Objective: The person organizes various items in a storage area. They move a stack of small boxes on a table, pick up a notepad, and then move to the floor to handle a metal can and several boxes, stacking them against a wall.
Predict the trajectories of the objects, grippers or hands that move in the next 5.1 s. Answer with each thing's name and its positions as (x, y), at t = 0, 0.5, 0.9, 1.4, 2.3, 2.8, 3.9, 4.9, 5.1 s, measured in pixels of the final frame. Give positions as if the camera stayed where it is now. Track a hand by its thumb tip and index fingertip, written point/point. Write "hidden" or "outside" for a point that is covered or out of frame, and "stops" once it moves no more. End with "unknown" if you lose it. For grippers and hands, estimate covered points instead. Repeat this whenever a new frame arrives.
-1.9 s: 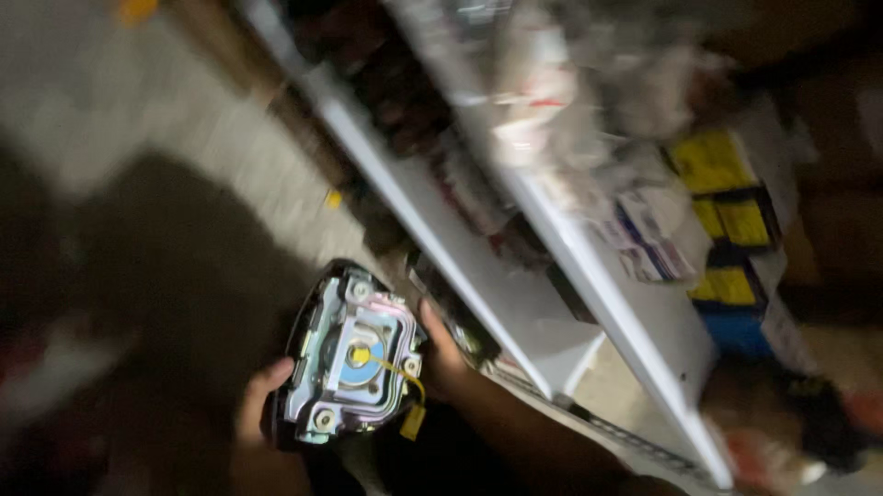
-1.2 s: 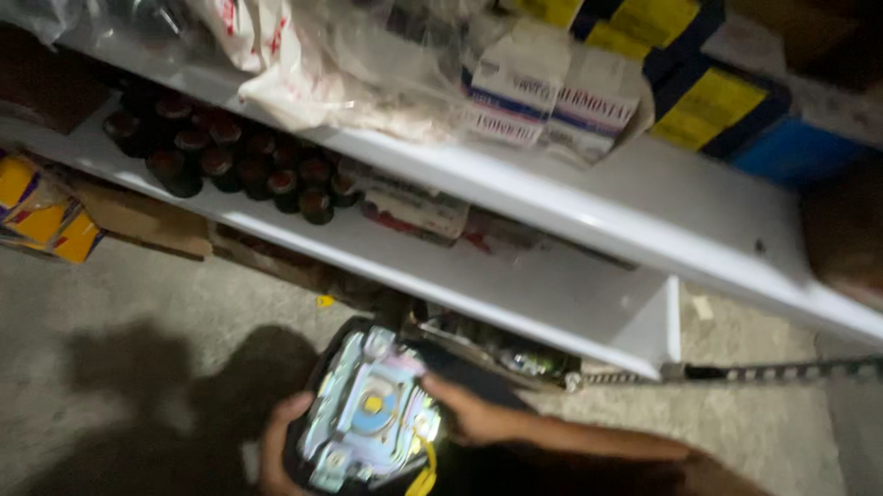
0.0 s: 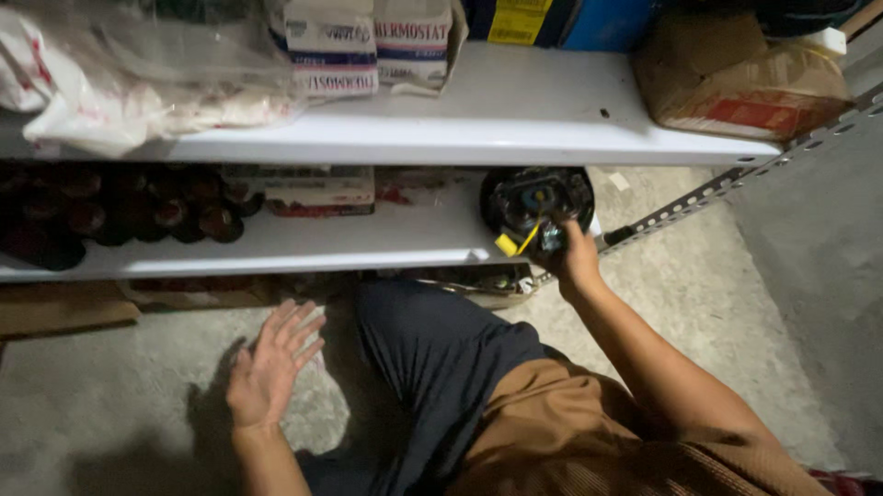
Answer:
black airbag module with yellow connector: (537, 209) (540, 198) (548, 204) (561, 210) (523, 218) (523, 218) hidden hidden hidden
left hand: (240, 349)/(294, 300) (231, 357)/(286, 306) (223, 347)/(280, 301) (245, 317)/(252, 346) (185, 389)/(185, 381) (137, 473)/(155, 441) (118, 440)/(132, 423) outside outside
right hand: (561, 217)/(554, 217) (560, 201)/(561, 199) (574, 222)/(610, 201) (571, 250)/(623, 216) (351, 278)/(339, 263) (341, 342)/(337, 345) (217, 353)/(202, 348) outside outside

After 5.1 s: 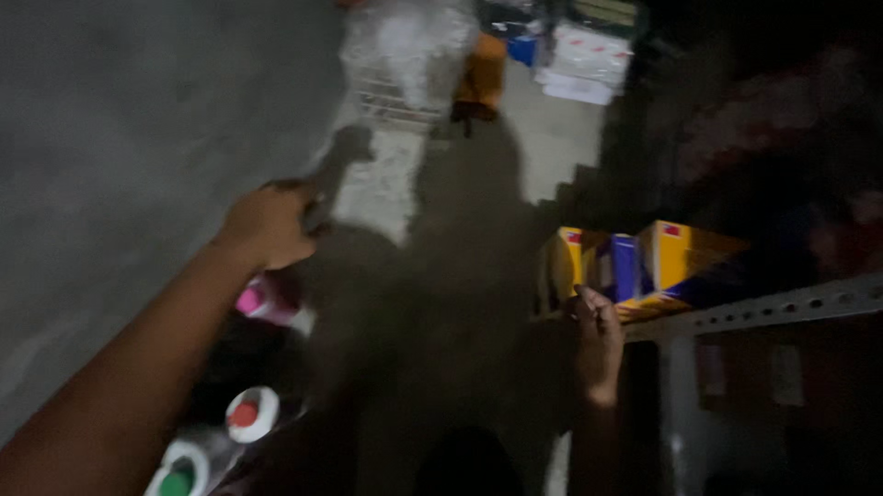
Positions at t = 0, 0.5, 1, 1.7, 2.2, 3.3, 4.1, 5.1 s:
left hand: (317, 239)/(309, 198) (415, 232)/(409, 210) (499, 184)/(499, 171) (627, 234)/(636, 231) (629, 239)/(659, 235) (578, 267)/(603, 260) (535, 211)/(540, 209) (588, 252)/(613, 244)
right hand: (593, 307)/(579, 294) (714, 379)/(775, 407) (730, 388)/(759, 402) (717, 365)/(748, 381) (750, 362)/(792, 387) (745, 336)/(796, 369) (738, 370)/(794, 434) (739, 407)/(775, 454)

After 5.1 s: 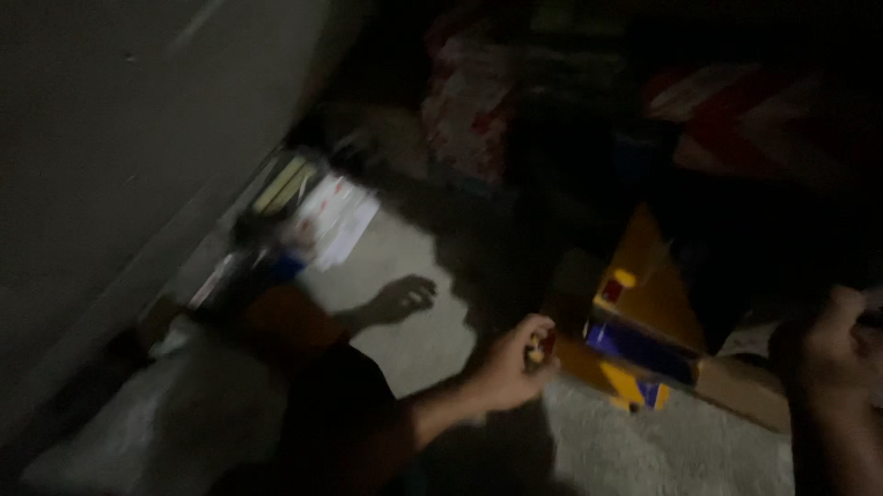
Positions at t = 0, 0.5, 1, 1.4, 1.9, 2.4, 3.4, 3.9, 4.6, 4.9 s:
small metal can with blue label: (635, 152) (635, 152) (635, 152) (635, 152) (654, 134) (618, 317) (475, 361) (470, 403) (590, 339) (569, 335)
left hand: (555, 362)/(549, 325) (584, 365)/(576, 303) (597, 338)/(588, 281) (613, 240)/(589, 200) (713, 145)/(677, 93) (603, 345)/(617, 280) (424, 374)/(518, 318) (421, 410)/(529, 346) (555, 360)/(554, 321) (547, 365)/(548, 320)
right hand: (819, 292)/outside (874, 252)/outside (788, 336)/(880, 321) (730, 332)/(833, 322) (738, 337)/(859, 323) (647, 387)/(738, 343) (539, 451)/(533, 353) (502, 462)/(490, 374) (586, 370)/(608, 335) (562, 371)/(595, 334)

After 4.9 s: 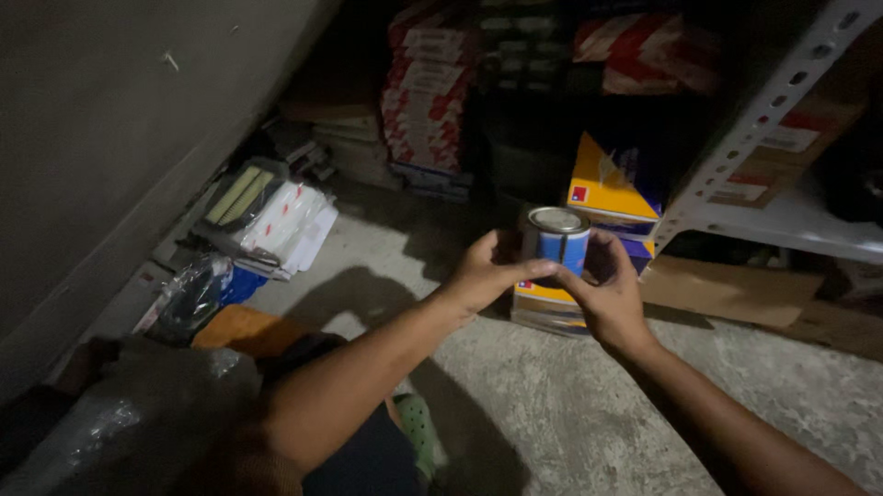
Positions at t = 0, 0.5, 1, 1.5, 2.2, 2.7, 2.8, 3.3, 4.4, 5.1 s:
small metal can with blue label: (555, 242) (544, 246) (557, 244) (552, 251) (562, 242) (540, 242) (539, 235) (542, 244) (583, 92) (583, 92)
left hand: (544, 265)/(533, 241) (550, 267)/(536, 232) (559, 274)/(543, 229) (546, 294)/(525, 237) (554, 290)/(530, 227) (546, 274)/(514, 218) (549, 269)/(518, 214) (552, 268)/(520, 219) (571, 4)/outside outside
right hand: (556, 268)/(575, 236) (547, 279)/(570, 234) (562, 278)/(584, 234) (551, 295)/(571, 250) (558, 284)/(580, 241) (546, 285)/(575, 232) (545, 280)/(574, 226) (547, 274)/(574, 225) (566, 242)/(581, 189) (574, 246)/(583, 189)

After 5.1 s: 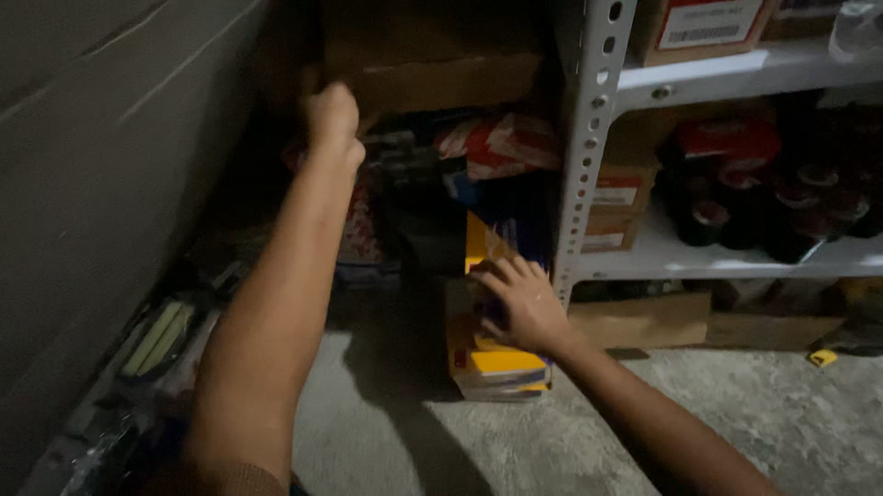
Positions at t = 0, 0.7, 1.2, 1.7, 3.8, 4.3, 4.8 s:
plain brown cardboard box: (430, 62) (327, 172) (475, 423) (541, 418) hidden hidden hidden
left hand: (350, 50)/(333, 41) (240, 264)/(191, 262) (439, 422)/(418, 403) (482, 482)/(478, 474) unknown
right hand: (480, 325)/(472, 272) (512, 288)/(520, 255) (484, 423)/(456, 311) (595, 426)/(558, 363) unknown

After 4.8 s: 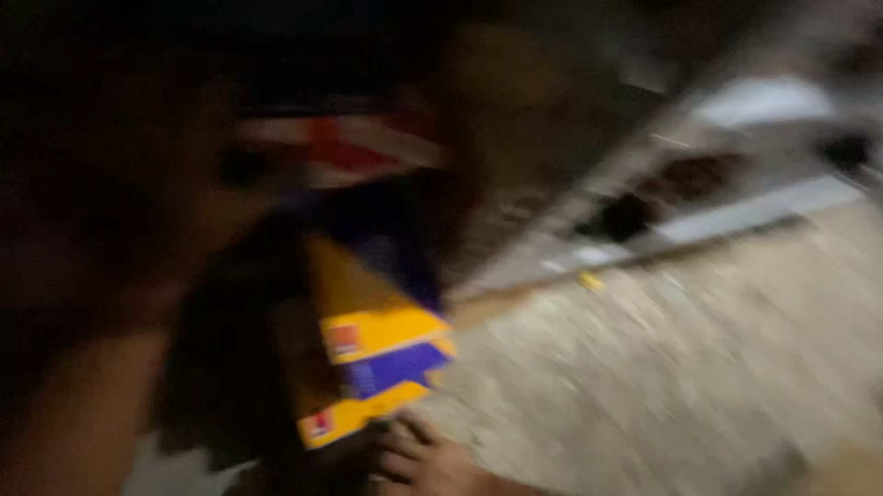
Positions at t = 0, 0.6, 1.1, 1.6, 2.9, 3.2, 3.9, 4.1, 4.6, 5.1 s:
plain brown cardboard box: hidden hidden (363, 489) outside hidden hidden outside outside outside outside
blue air filter box: (320, 66) outside (20, 7) (167, 301) hidden (548, 473) (398, 322) (421, 323) (339, 413) (412, 383)
right hand: outside/(370, 479) (371, 489)/(353, 477) (374, 469)/(350, 453) (368, 472)/(336, 455) unknown

